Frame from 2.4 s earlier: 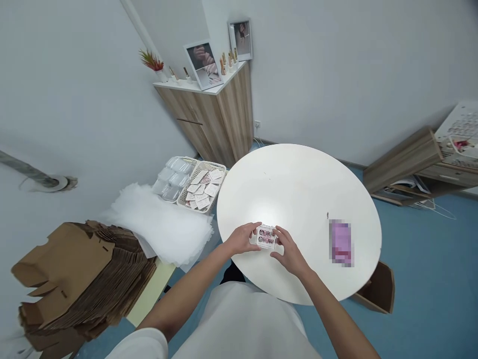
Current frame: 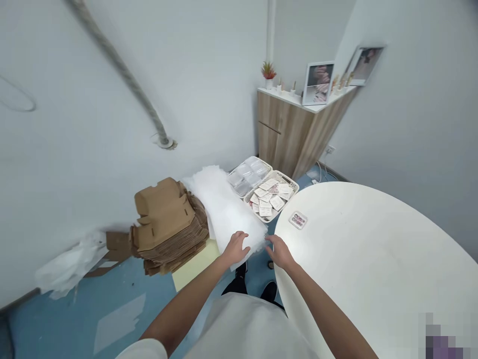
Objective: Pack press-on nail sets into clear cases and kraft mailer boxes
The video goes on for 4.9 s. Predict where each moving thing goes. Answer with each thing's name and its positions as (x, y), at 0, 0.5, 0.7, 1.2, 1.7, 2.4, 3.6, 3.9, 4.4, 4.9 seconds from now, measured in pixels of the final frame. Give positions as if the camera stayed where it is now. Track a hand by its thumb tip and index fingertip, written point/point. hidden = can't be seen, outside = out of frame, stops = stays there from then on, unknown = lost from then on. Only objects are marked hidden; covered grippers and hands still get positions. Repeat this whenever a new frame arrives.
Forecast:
white foam wrapping sheet: (228, 209) (219, 205) (218, 204) (216, 203) (219, 201) (306, 253) (342, 275) (343, 280) (335, 275) (335, 275)
left hand: (248, 248)/(249, 237) (233, 233)/(231, 223) (232, 234)/(229, 224) (229, 218)/(231, 222) (232, 221)/(235, 225) (292, 257)/(285, 236) (314, 291)/(322, 282) (313, 301)/(324, 291) (303, 270)/(311, 262) (291, 224)/(288, 213)
right hand: (268, 247)/(264, 238) (237, 232)/(237, 219) (237, 234)/(235, 222) (229, 232)/(224, 229) (240, 216)/(238, 214) (338, 290)/(341, 276) (357, 338)/(352, 320) (357, 344)/(351, 326) (340, 312)/(337, 297) (302, 236)/(307, 227)

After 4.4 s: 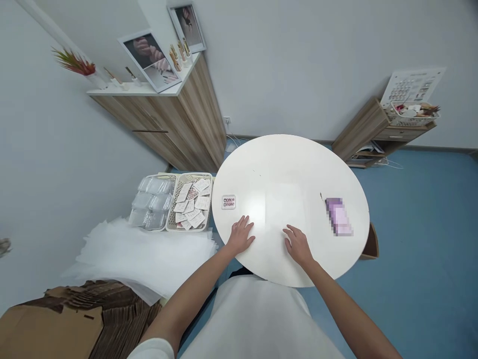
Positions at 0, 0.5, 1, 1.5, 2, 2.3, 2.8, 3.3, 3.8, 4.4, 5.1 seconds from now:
clear case of press-on nails: (229, 202) (229, 202) (244, 207) (285, 231) (289, 239) (289, 239) (289, 238) (289, 238) (289, 238) (288, 237) hidden
white foam wrapping sheet: (267, 210) (267, 210) (267, 210) (267, 210) (267, 210) (267, 210) (282, 220) (283, 220) (282, 216) (283, 219) (282, 231)
left hand: (253, 237)/(255, 226) (226, 210)/(220, 202) (237, 215)/(237, 205) (277, 238)/(278, 229) (282, 246)/(284, 243) (280, 249)/(283, 242) (283, 264)/(281, 253) (281, 248)/(282, 251) (277, 241)/(276, 242) (286, 253)/(288, 244) (283, 261)/(284, 254)
right hand: (288, 240)/(282, 231) (238, 213)/(238, 201) (252, 221)/(251, 208) (299, 246)/(293, 234) (304, 253)/(296, 241) (304, 253)/(297, 241) (298, 257)/(298, 259) (298, 256)/(298, 252) (302, 241)/(300, 241) (295, 250)/(293, 243) (293, 260)/(293, 257)

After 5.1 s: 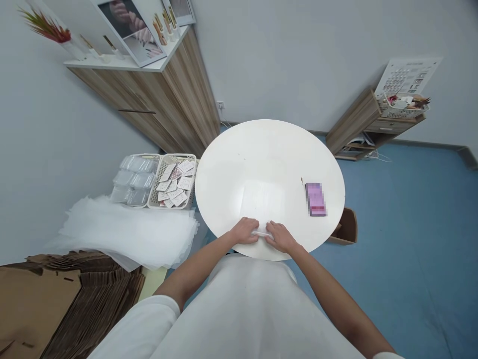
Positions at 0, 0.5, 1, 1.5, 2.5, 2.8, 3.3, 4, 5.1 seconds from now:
left hand: (257, 237)/(259, 232) (257, 218)/(256, 217) (243, 212)/(244, 207) (256, 235)/(261, 224) (248, 210)/(245, 206) (254, 221)/(257, 210) (256, 231)/(263, 220) (262, 243)/(271, 230) (248, 220)/(245, 221)
right hand: (267, 237)/(267, 234) (269, 217)/(268, 219) (283, 221)/(281, 216) (267, 236)/(265, 227) (277, 215)/(278, 211) (279, 223)/(288, 215) (277, 219)/(278, 217) (273, 221)/(271, 216) (264, 227)/(263, 212)

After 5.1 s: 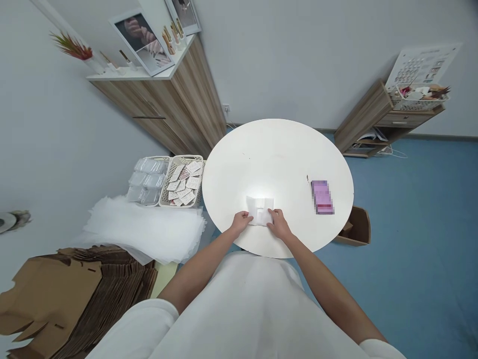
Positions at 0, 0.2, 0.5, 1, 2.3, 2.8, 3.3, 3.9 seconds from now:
white foam wrapping sheet: (260, 211) (262, 211) (262, 212) (263, 212) (262, 214) (262, 214) (260, 214) (241, 199)
left hand: (253, 218)/(251, 218) (261, 220)/(259, 218) (264, 226)/(264, 220) (262, 229)/(266, 215) (255, 218)/(253, 210) (252, 216)/(252, 212) (254, 217)/(252, 217) (234, 207)/(233, 202)
right hand: (270, 225)/(268, 210) (266, 225)/(266, 211) (268, 221)/(266, 211) (267, 216)/(268, 209) (267, 214)/(270, 211) (277, 217)/(277, 214) (269, 217)/(269, 215) (249, 203)/(249, 199)

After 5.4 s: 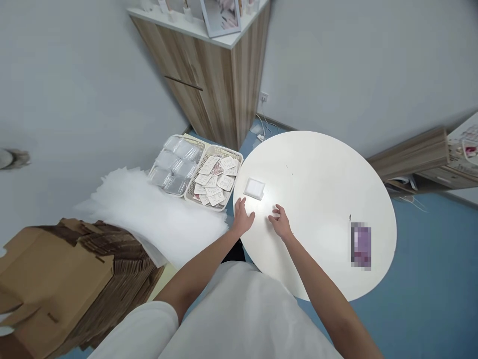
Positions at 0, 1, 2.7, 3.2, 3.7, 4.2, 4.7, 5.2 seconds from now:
kraft mailer box blank: (52, 282) (52, 282) (43, 279) (11, 291) (74, 257) (257, 233) (308, 244) (309, 237)
left hand: (253, 213)/(246, 199) (140, 307)/(137, 294) (52, 322)/(71, 310) (33, 342)/(49, 326) (50, 316)/(1, 318) (212, 258)/(214, 245) (279, 246)/(280, 235) (285, 243)/(285, 231)
right hand: (271, 217)/(277, 206) (185, 264)/(181, 252) (99, 276)/(74, 246) unknown

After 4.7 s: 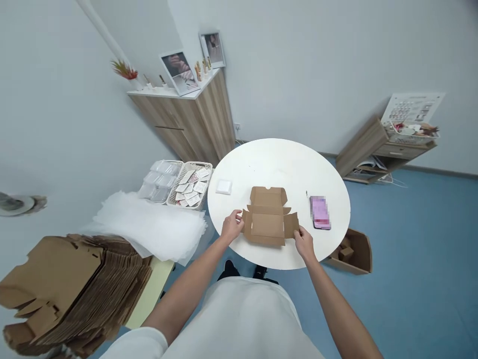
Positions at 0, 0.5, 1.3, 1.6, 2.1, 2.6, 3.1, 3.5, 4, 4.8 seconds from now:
kraft mailer box blank: (267, 216) (271, 212) (273, 210) (275, 211) (274, 213) (272, 212) (271, 213) (271, 216) (270, 217) (270, 213)
left hand: (241, 220)/(242, 213) (248, 219)/(248, 211) (256, 238)/(264, 230) (259, 234)/(266, 220) (261, 234)/(268, 212) (258, 233)/(247, 210) (255, 229)/(252, 220) (254, 224)/(253, 224) (251, 227)/(251, 225) (261, 240)/(258, 211)
right hand: (297, 231)/(292, 232) (296, 234)/(299, 228) (288, 205)/(287, 200) (291, 206)/(287, 204) (285, 219)/(286, 209) (276, 240)/(274, 213) (273, 240)/(271, 214) (273, 246)/(270, 217) (272, 249)/(269, 219) (273, 243)/(268, 216)

